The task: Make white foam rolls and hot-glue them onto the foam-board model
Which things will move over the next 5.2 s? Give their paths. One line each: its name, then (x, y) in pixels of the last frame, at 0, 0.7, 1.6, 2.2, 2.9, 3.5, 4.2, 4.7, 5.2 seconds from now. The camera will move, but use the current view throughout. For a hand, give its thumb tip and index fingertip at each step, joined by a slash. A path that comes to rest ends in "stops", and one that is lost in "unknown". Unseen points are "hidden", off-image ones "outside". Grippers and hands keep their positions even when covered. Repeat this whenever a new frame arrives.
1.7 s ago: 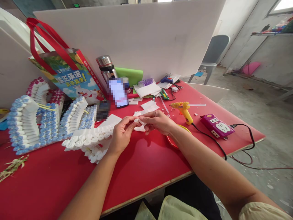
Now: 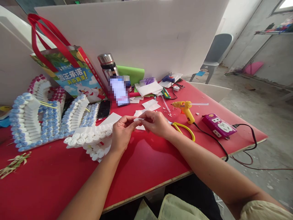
yellow hot glue gun: (185, 108) (185, 108) (185, 108) (185, 108) (183, 106) (163, 112) (161, 116) stops
left hand: (140, 121)/(137, 119) (139, 121)/(141, 117) (140, 120)/(141, 119) (137, 120)/(139, 121) (136, 123)/(138, 121) (133, 121)/(133, 120) (135, 120)/(136, 119) stops
right hand: (141, 122)/(140, 123) (141, 120)/(142, 121) (141, 120)/(144, 120) (156, 123)/(166, 128) (179, 111)/(183, 114) (159, 116)/(162, 125) (157, 122)/(162, 128) (156, 127)/(164, 131) (156, 124)/(166, 129)

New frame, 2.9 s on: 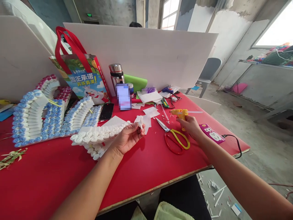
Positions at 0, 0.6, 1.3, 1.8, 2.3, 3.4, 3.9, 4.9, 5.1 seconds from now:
yellow hot glue gun: (181, 114) (166, 117) (163, 120) (161, 123) (162, 121) (163, 120) (162, 122) (162, 121) (160, 123)
right hand: (177, 118)/(181, 122) (162, 121)/(163, 129) (160, 126)/(163, 132) (158, 130)/(164, 135) (159, 127)/(167, 133) (159, 127)/(168, 132) (158, 129)/(167, 135) (158, 128)/(168, 134) (156, 130)/(165, 135)

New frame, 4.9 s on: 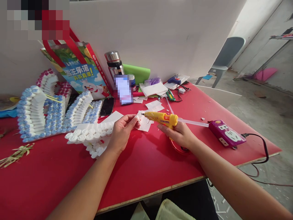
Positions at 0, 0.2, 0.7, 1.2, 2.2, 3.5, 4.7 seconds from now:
yellow hot glue gun: (164, 119) (161, 121) (163, 119) (162, 121) (163, 119) (192, 112) (189, 115)
right hand: (159, 127)/(171, 133) (157, 129)/(167, 134) (158, 126)/(171, 132) (158, 129)/(162, 133) (158, 126)/(169, 133) (185, 114)/(196, 124) (145, 121)/(139, 118)

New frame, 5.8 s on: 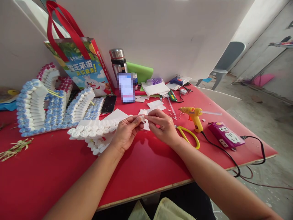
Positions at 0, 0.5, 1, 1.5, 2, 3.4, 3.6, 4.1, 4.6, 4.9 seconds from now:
left hand: (144, 118)/(143, 118) (143, 117)/(144, 117) (143, 117)/(143, 119) (143, 117)/(143, 119) (143, 117)/(142, 117) (145, 120)/(142, 117) (145, 120)/(143, 118) (147, 123)/(142, 118) (147, 124)/(143, 118) (145, 121)/(142, 116)
right hand: (151, 122)/(141, 118) (150, 123)/(141, 117) (150, 123)/(141, 118) (150, 123)/(141, 117) (151, 121)/(142, 118) (152, 125)/(142, 119) (152, 125)/(143, 119) (153, 124)/(145, 122) stops

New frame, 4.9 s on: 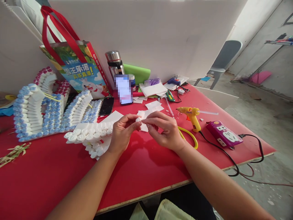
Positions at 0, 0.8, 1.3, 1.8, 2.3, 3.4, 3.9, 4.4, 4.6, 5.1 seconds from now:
left hand: (142, 123)/(139, 118) (142, 123)/(143, 119) (142, 123)/(143, 119) (140, 122)/(141, 118) (142, 124)/(141, 120) (143, 124)/(141, 122) (139, 123)/(139, 118) (136, 121)/(138, 117) stops
right hand: (151, 127)/(141, 125) (146, 121)/(147, 117) (145, 122)/(146, 118) (146, 120)/(145, 120) (147, 124)/(143, 123) (151, 127)/(141, 125) (153, 112)/(157, 116) (155, 110)/(153, 115) stops

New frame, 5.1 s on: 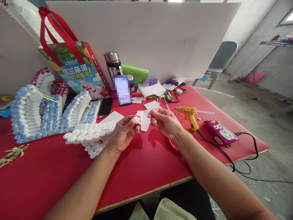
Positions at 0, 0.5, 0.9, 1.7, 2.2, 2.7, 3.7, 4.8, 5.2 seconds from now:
small white foam roll: (137, 120) (137, 120) (138, 121) (142, 123) (141, 123) (141, 124) (141, 122) (141, 121) (143, 121)
left hand: (134, 120)/(136, 117) (136, 121)/(137, 117) (137, 122)/(139, 119) (142, 123)/(143, 122) (144, 125)/(141, 122) (145, 127)/(143, 123) (145, 125)/(141, 123) (143, 123)/(142, 119) (142, 122)/(142, 117)
right hand: (153, 110)/(152, 115) (158, 109)/(159, 114) (146, 119)/(149, 117) (144, 121)/(148, 121) (145, 122)/(145, 121) (144, 120)/(146, 122) (146, 116)/(147, 118) (145, 120)/(145, 118) (146, 116)/(146, 120)

